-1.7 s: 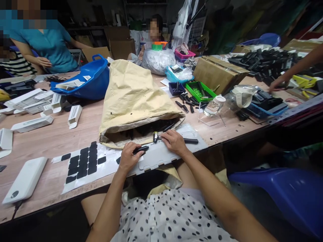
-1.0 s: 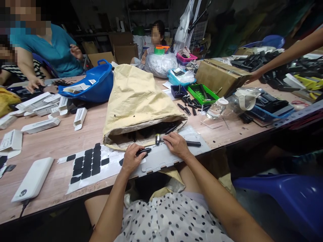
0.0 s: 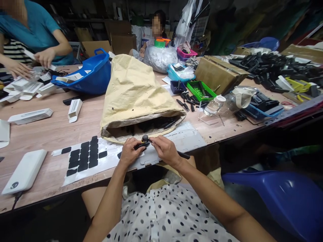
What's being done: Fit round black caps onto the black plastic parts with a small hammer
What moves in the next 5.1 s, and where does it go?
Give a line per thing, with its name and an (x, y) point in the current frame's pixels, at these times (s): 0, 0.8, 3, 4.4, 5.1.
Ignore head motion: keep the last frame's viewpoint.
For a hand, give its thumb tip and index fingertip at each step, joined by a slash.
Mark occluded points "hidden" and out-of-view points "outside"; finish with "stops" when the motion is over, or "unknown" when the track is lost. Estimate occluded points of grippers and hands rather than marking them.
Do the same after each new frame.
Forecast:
small hammer with black handle: (165, 147) (172, 136) stops
right hand: (152, 143)/(145, 139) (160, 134)/(154, 132) stops

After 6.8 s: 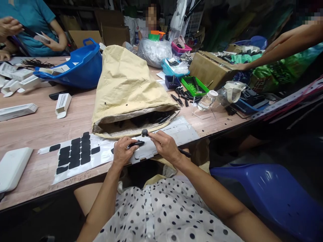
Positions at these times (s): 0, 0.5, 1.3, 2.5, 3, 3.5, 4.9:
small hammer with black handle: (163, 144) (166, 142) (169, 138) (171, 138) (156, 146) (160, 148) (163, 129)
left hand: (135, 145)/(138, 141) (135, 144)/(137, 139) (135, 143)/(137, 140) (135, 143)/(136, 140) (136, 143)/(137, 141) (135, 143)/(137, 141) (146, 186)/(148, 184)
right hand: (152, 138)/(145, 133) (158, 135)/(152, 131) (150, 141)/(145, 132) (164, 137)/(164, 137) (150, 145)/(142, 140) (154, 145)/(146, 140) (156, 129)/(154, 127)

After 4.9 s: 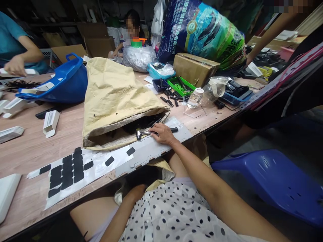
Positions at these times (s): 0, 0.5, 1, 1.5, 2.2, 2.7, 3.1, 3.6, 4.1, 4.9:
small hammer with black handle: (157, 132) (157, 132) (157, 132) (157, 133) (156, 133) (157, 132) (153, 146) (157, 151) (161, 134) (157, 132)
long black plastic part: hidden hidden hidden hidden hidden (131, 152) (132, 152) (133, 150) (133, 152) (149, 177)
left hand: (148, 194)/(150, 191) (154, 195)/(158, 190) (158, 198)/(160, 199) unknown
right hand: (150, 133)/(148, 132) (151, 134)/(148, 132) (150, 134)/(148, 132) (150, 134)/(148, 132) (150, 134)/(148, 133) (150, 133)/(147, 131) (147, 144)/(140, 140) (151, 150)/(140, 145) (152, 134)/(148, 133) (150, 133)/(147, 132)

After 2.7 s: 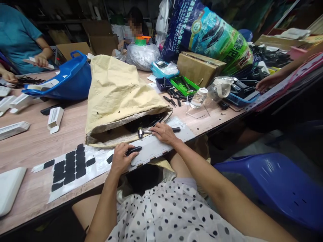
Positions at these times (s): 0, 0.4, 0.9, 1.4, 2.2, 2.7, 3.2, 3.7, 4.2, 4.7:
small hammer with black handle: (158, 132) (155, 145) (159, 150) (163, 134) (159, 132) stops
long black plastic part: (133, 151) (134, 150) (134, 149) (134, 150) (150, 176) hidden hidden hidden hidden hidden
left hand: (137, 150)/(135, 148) (136, 150)/(135, 149) (137, 150)/(135, 150) (137, 150)/(136, 148) (148, 173)/(151, 173) (148, 190)/(148, 185) (149, 188)/(147, 183) stops
right hand: (152, 132)/(149, 130) (149, 143)/(142, 139) (153, 150)/(142, 143) (154, 134)/(150, 132) stops

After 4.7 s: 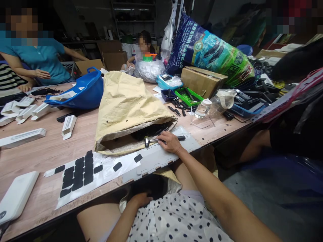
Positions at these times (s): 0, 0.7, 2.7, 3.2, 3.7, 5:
small hammer with black handle: (165, 141) (165, 140) (165, 140) (166, 140) (160, 152) (167, 143)
left hand: (151, 200)/(151, 194) (152, 200)/(150, 193) (126, 143)/(127, 141) (138, 159)/(137, 152) (140, 158)/(139, 157) (139, 159)/(139, 157)
right hand: (158, 141)/(155, 140) (158, 141)/(155, 140) (159, 142)/(156, 141) (159, 141)/(156, 139) (156, 150)/(150, 146) (161, 141)/(156, 140)

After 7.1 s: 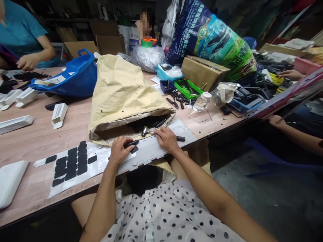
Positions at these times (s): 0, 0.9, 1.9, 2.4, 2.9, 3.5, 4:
small hammer with black handle: (163, 135) (152, 149) (163, 131) stops
long black plastic part: (130, 144) (132, 144) (132, 144) (151, 163) hidden hidden hidden
left hand: (132, 145)/(133, 142) (135, 145)/(134, 146) (134, 144)/(134, 143) (151, 165)/(151, 163) (149, 187)/(149, 180) (149, 187)/(150, 183) (151, 188)/(152, 183)
right hand: (157, 135)/(152, 132) (146, 147)/(138, 144) (156, 131)/(152, 130) (155, 132)/(152, 130) (155, 132)/(152, 130) (155, 132)/(152, 130) (155, 135)/(153, 131)

